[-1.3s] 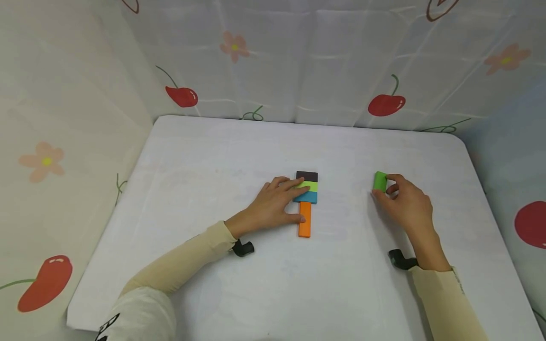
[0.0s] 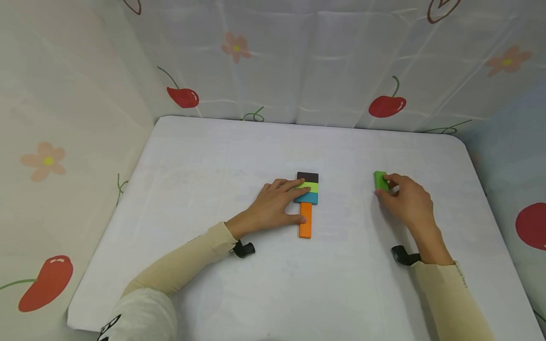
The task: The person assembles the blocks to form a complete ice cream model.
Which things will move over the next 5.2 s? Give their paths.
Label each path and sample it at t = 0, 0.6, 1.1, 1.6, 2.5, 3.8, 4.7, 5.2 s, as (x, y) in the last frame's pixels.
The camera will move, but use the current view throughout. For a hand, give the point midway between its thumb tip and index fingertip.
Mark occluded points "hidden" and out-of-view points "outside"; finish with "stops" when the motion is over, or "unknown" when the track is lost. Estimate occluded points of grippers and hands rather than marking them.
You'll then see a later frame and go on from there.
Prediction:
green rectangular block: (381, 182) (378, 177) (374, 174) (372, 170) (363, 167) (349, 163) (341, 164) (334, 164)
right hand: (383, 185) (383, 182) (381, 180) (378, 177) (372, 174) (360, 167) (351, 167) (344, 167)

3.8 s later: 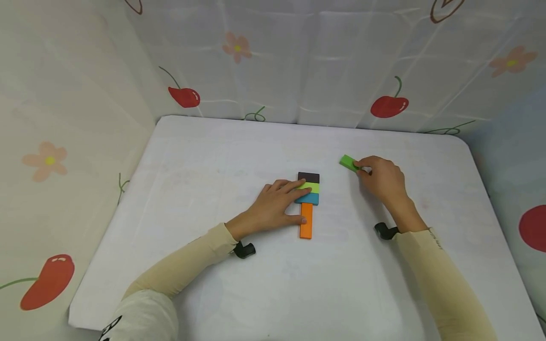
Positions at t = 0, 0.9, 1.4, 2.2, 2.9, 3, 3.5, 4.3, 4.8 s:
green rectangular block: (351, 164) (342, 165) (335, 165) (326, 164) (318, 166) (317, 166) (313, 167) (311, 167) (309, 168)
right hand: (361, 168) (352, 168) (346, 168) (336, 168) (328, 170) (327, 169) (324, 171) stops

